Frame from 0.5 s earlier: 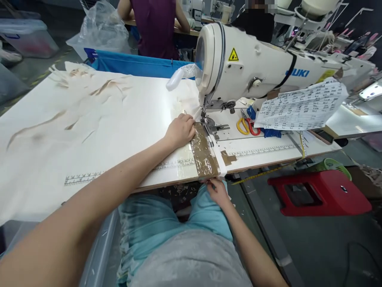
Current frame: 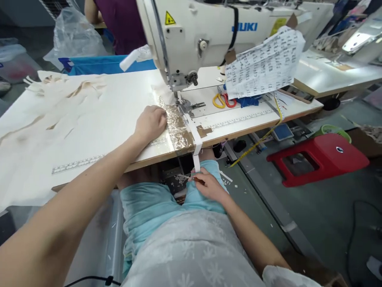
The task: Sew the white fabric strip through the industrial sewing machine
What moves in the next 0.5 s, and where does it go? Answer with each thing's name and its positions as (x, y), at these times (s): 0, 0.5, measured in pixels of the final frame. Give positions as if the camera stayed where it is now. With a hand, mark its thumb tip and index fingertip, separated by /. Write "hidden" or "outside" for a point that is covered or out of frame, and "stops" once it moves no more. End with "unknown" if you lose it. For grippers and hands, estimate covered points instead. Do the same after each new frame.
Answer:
left hand: (164, 114)/(166, 114) (166, 171)/(179, 161)

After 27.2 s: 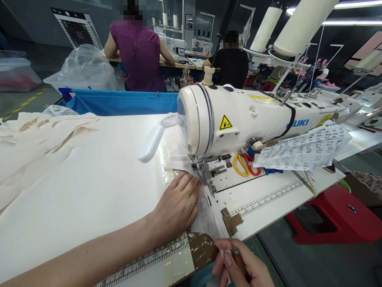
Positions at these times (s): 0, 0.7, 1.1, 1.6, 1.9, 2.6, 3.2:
white fabric strip: (202, 209) (203, 215) (193, 208) (204, 202) (199, 198) stops
small metal thread snips: hidden hidden hidden (213, 194) (204, 185) (203, 187) (205, 188)
left hand: (196, 201)/(201, 184) (189, 181)/(197, 175) (186, 175)/(195, 176) (194, 174)/(194, 178) (194, 174)/(193, 177) stops

